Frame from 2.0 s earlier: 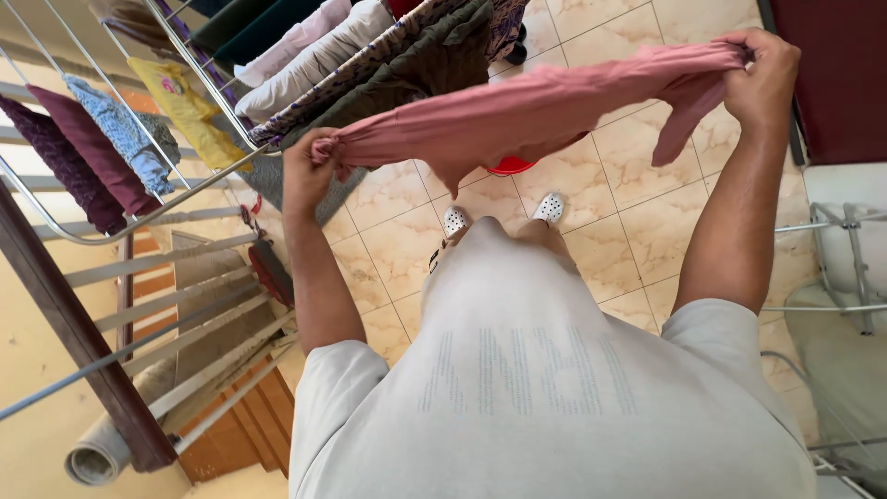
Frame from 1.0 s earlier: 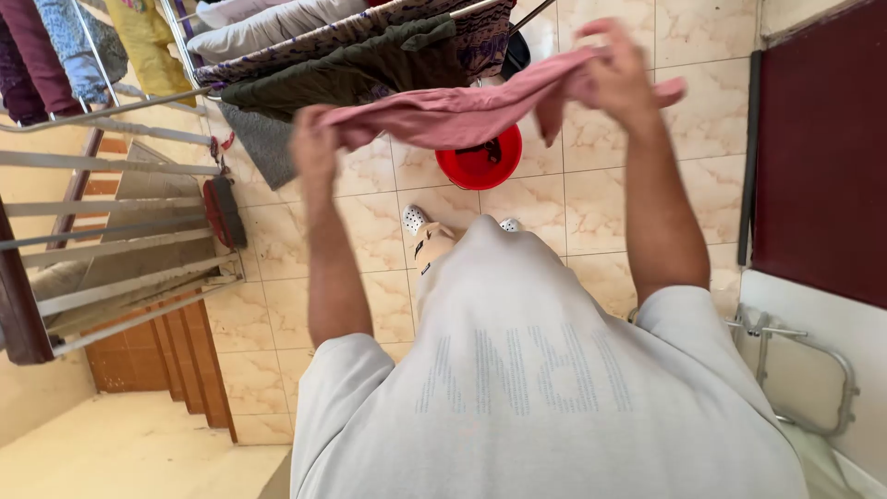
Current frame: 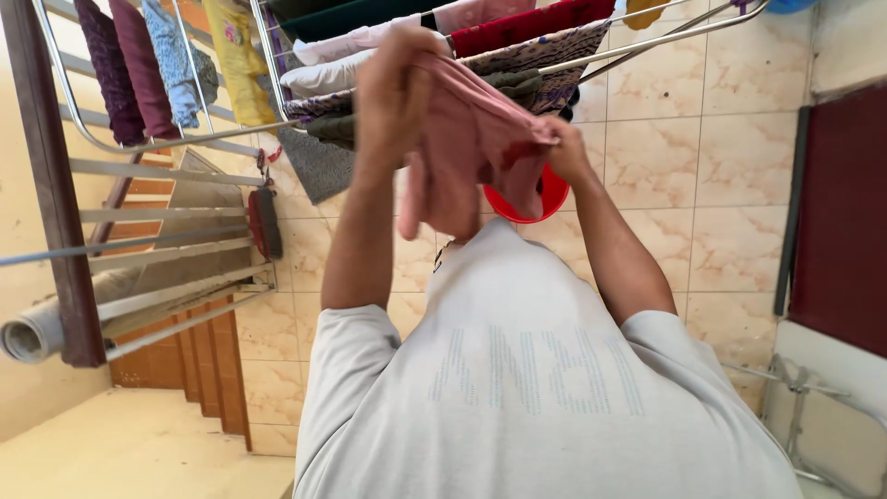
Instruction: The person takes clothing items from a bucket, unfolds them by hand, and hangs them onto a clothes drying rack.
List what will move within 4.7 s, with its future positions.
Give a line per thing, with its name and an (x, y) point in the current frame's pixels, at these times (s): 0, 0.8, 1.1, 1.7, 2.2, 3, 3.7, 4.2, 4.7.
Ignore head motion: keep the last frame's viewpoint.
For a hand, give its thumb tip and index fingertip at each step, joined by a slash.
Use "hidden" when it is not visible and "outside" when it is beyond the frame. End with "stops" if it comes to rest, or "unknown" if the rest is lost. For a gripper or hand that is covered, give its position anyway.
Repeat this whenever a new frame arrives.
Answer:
dusty pink shirt: (471, 139) (428, 116) (462, 98) (514, 84) (513, 60) (470, 57) (452, 41) stops
small yellow pants: (644, 11) (644, 11) (644, 11) (644, 11) (644, 11) (644, 11) (644, 11) outside outside
left hand: (425, 66)/(435, 50) (224, 64)/(231, 81) (255, 77)/(262, 90) (415, 80)/(432, 77) (491, 57)/(504, 31) (424, 38)/(414, 21) (556, 11)/outside outside outside
right hand: (538, 141)/(534, 130) (611, 104)/(609, 96) (659, 73)/(654, 68) (616, 51)/(602, 39) (507, 75)/outside (499, 50)/(504, 17) outside outside outside

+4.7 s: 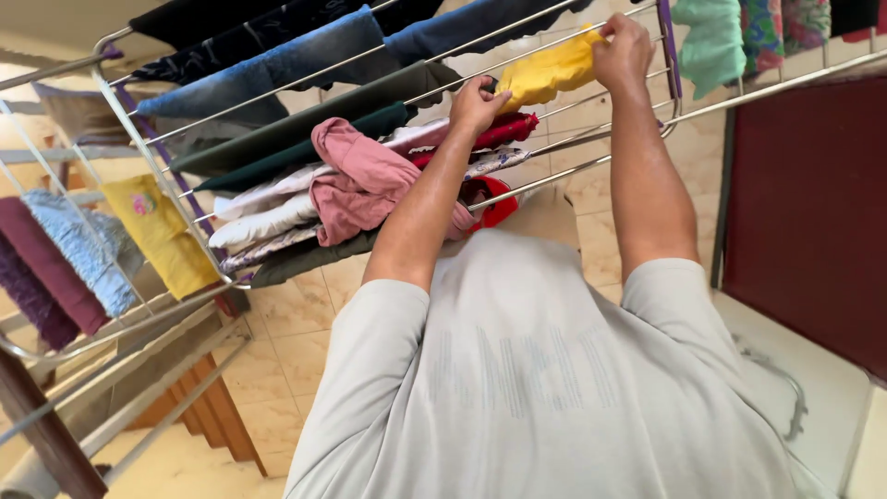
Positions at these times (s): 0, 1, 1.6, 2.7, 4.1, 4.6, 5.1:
small yellow pants: (550, 71) outside (518, 3) outside outside outside hidden
left hand: (507, 92)/(490, 82) outside outside (409, 2)/outside (412, 2)/outside (358, 78)/(355, 78) (335, 186)/(320, 190)

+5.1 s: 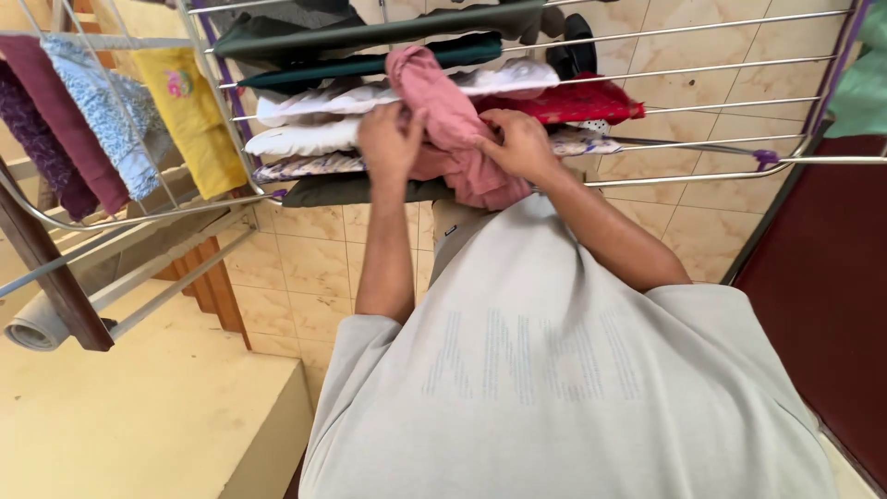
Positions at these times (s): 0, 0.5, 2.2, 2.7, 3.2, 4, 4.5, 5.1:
dusty pink shirt: (446, 128) (526, 142) (732, 18) outside (682, 18) outside (658, 1) outside
left hand: (420, 109)/(401, 109) (532, 151)/(514, 89) (490, 36)/(478, 3) outside (485, 26)/(492, 2) (536, 44)/(505, 60) (530, 40)/(496, 49) (552, 10)/outside
right hand: (476, 141)/(486, 118) (582, 140)/(578, 101) unknown

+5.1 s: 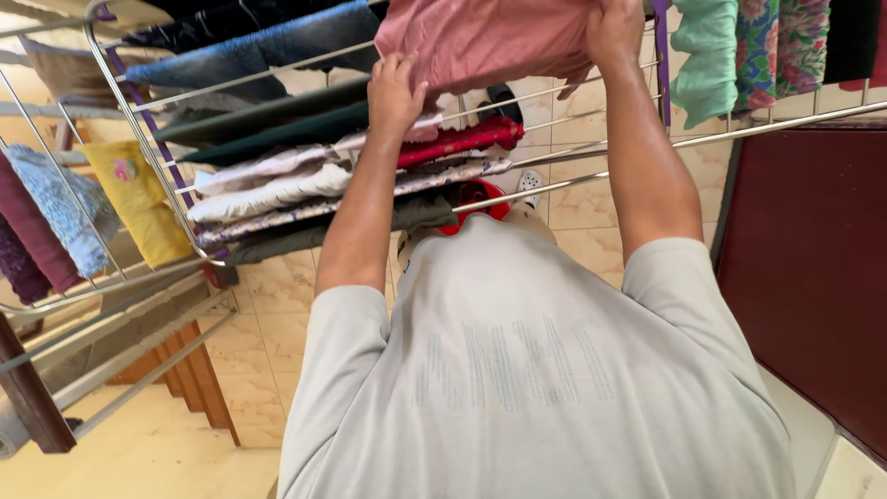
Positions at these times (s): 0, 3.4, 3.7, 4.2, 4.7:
dusty pink shirt: (492, 42) (490, 73) (496, 82) (508, 73) (525, 78)
left hand: (425, 86)/(414, 54) (367, 106)/(360, 100) (384, 115)/(382, 100) (391, 112)/(386, 77) (380, 110)/(377, 94)
right hand: (596, 8)/outside (616, 3)/(621, 5) (628, 36)/(633, 37) (652, 19)/(668, 10) (659, 22)/(665, 11)

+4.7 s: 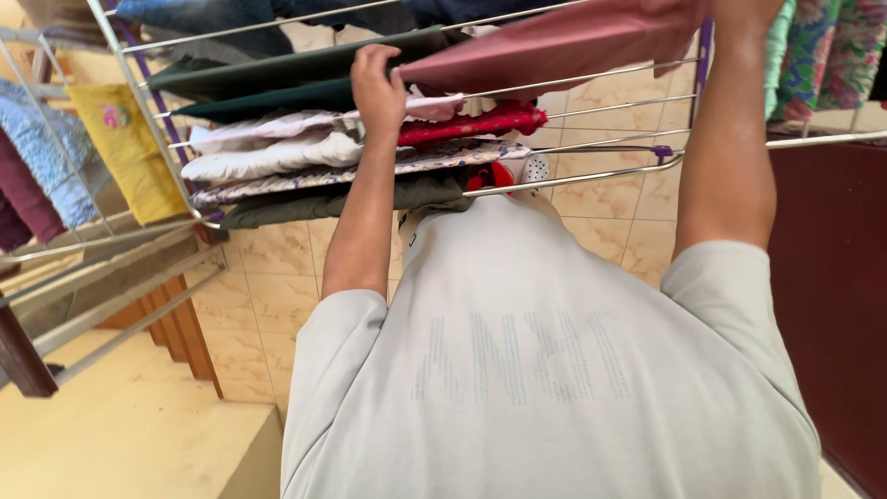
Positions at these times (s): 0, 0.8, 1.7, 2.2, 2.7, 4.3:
left hand: (395, 73)/(394, 56) (218, 107)/(203, 97) (146, 130)/(142, 122) (157, 37)/(142, 16) outside outside
right hand: (710, 2)/outside (557, 68)/(550, 54) (389, 94)/(378, 72) (340, 49)/(326, 27) outside outside

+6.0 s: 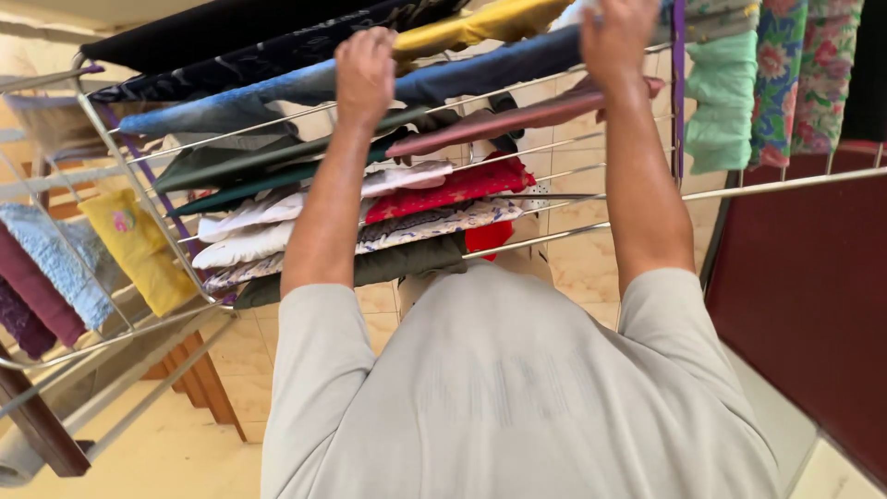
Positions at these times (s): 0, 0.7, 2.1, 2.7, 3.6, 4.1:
dark blue garment: (492, 72) (519, 74) (251, 142) (251, 142) hidden hidden
left hand: (391, 63)/(396, 46) (399, 104)/(388, 100) (120, 161)/(107, 165) (303, 203)/(293, 194) (370, 206)/(362, 205) (358, 222)/(352, 211)
right hand: (601, 24)/outside (651, 46)/(645, 29) (398, 111)/(394, 108) (555, 143)/(540, 138) (452, 206)/(454, 196) (445, 198)/(447, 190)

